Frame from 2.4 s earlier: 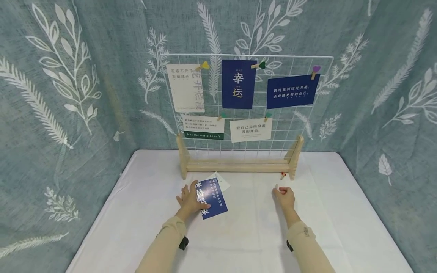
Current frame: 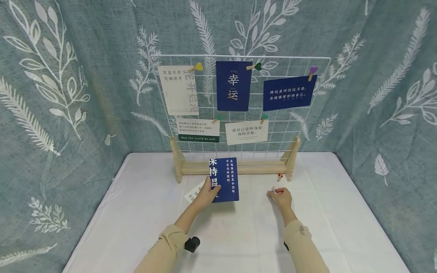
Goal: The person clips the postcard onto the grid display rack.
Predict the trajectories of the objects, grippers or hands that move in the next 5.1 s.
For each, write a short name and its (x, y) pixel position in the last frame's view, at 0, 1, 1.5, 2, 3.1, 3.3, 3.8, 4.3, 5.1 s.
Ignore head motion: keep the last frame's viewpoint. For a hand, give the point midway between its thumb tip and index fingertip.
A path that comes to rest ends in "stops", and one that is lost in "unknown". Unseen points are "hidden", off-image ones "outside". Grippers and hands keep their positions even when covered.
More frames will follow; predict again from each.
navy postcard with large white characters along its edge: (224, 180) (231, 176) (236, 175) (241, 174) (249, 171) (251, 171) (258, 168) (270, 158) (280, 142)
wooden clip with blue heart: (274, 190) (273, 190) (276, 190) (271, 185) (275, 179) (278, 177) (285, 163) (295, 139) (304, 120)
left hand: (210, 178) (216, 177) (220, 180) (223, 172) (230, 176) (233, 174) (239, 172) (250, 162) (258, 146)
right hand: (261, 190) (263, 190) (267, 190) (262, 184) (267, 178) (270, 174) (276, 161) (286, 139) (295, 118)

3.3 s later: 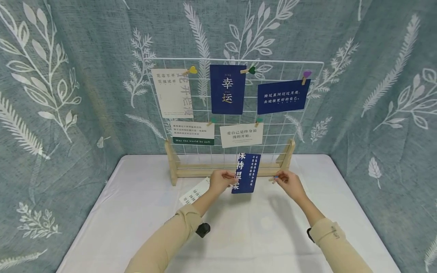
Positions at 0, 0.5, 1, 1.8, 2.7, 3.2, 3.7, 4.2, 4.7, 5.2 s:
navy postcard with large white characters along its edge: (246, 174) (253, 170) (265, 160) (275, 144) (280, 141) (280, 140) (279, 139) stops
wooden clip with blue heart: (273, 179) (280, 166) (290, 141) (298, 123) (297, 120) stops
left hand: (227, 176) (234, 174) (245, 164) (253, 148) (259, 145) (258, 145) (256, 145) (254, 151) (249, 155) (234, 155)
right hand: (265, 176) (271, 163) (280, 141) (289, 121) (288, 118) (286, 119) (283, 119) (284, 118) (282, 120) (282, 121)

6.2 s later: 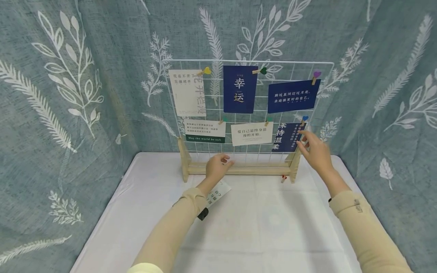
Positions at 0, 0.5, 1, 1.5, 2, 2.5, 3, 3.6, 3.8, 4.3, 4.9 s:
left hand: (223, 158) (213, 161) (201, 166) (191, 174) (184, 186) (189, 191) (190, 196) stops
right hand: (287, 136) (285, 146) (284, 155) (284, 164) (282, 173) (277, 181) (272, 187) stops

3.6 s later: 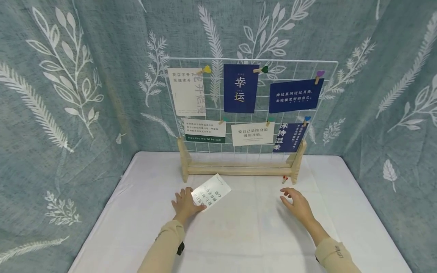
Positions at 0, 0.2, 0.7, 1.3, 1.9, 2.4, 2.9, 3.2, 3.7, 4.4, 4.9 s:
white postcard with four lines of green text: (211, 193) (211, 192) (212, 195) (212, 199) (213, 203) (214, 207) (219, 207) (221, 205) (225, 203) (226, 201) (227, 199)
left hand: (192, 197) (191, 197) (191, 198) (191, 199) (190, 202) (191, 202) (197, 201) (198, 199) (202, 201) (204, 198) (204, 194)
right hand: (271, 192) (272, 192) (272, 191) (272, 191) (273, 193) (274, 195) (276, 195) (276, 193) (274, 190) (275, 182) (275, 181)

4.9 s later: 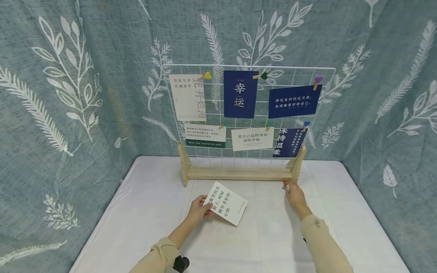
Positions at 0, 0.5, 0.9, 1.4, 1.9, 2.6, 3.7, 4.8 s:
white postcard with four lines of green text: (227, 203) (224, 201) (224, 199) (227, 201) (228, 199) (225, 195) (214, 182) (215, 173)
wooden clip with red heart: (285, 184) (284, 185) (284, 190) (285, 195) (288, 194) (293, 193) (263, 190) (248, 176)
left hand: (203, 199) (202, 196) (202, 194) (205, 192) (206, 193) (203, 191) (195, 177) (196, 165)
right hand: (275, 185) (275, 186) (276, 187) (276, 192) (279, 190) (280, 192) (249, 187) (237, 175)

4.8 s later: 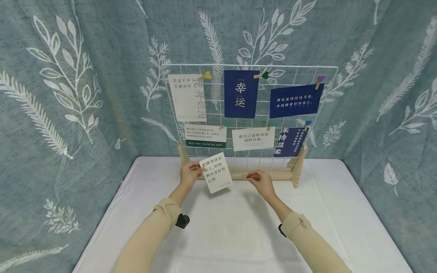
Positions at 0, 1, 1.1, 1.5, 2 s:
white postcard with four lines of green text: (216, 173) (224, 166) (224, 165) (227, 164) hidden
wooden clip with red heart: (249, 176) (242, 156) (242, 155) (239, 154) hidden
left hand: (197, 165) (204, 157) stops
right hand: (238, 175) (234, 155) stops

